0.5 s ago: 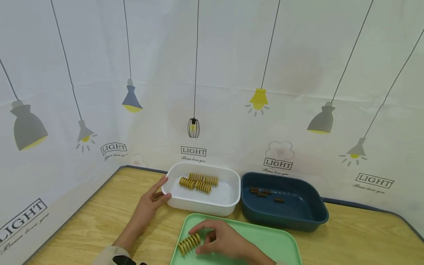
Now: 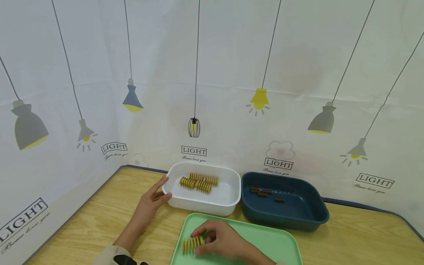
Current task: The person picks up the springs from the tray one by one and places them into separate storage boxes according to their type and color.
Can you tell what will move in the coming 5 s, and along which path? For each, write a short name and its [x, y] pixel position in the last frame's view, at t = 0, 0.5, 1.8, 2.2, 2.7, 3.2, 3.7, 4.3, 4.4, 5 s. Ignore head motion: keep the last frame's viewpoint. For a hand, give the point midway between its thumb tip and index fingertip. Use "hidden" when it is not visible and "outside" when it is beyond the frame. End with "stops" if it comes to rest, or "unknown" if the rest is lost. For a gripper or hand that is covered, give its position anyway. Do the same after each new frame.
yellow coil spring: [193, 244] [194, 243] [198, 222] [204, 200] [206, 190] [207, 188] [205, 187] [200, 188] [200, 188] [198, 193]
right hand: [195, 237] [195, 238] [199, 219] [205, 198] [207, 189] [207, 186] [206, 186] [201, 186] [201, 187] [199, 189]

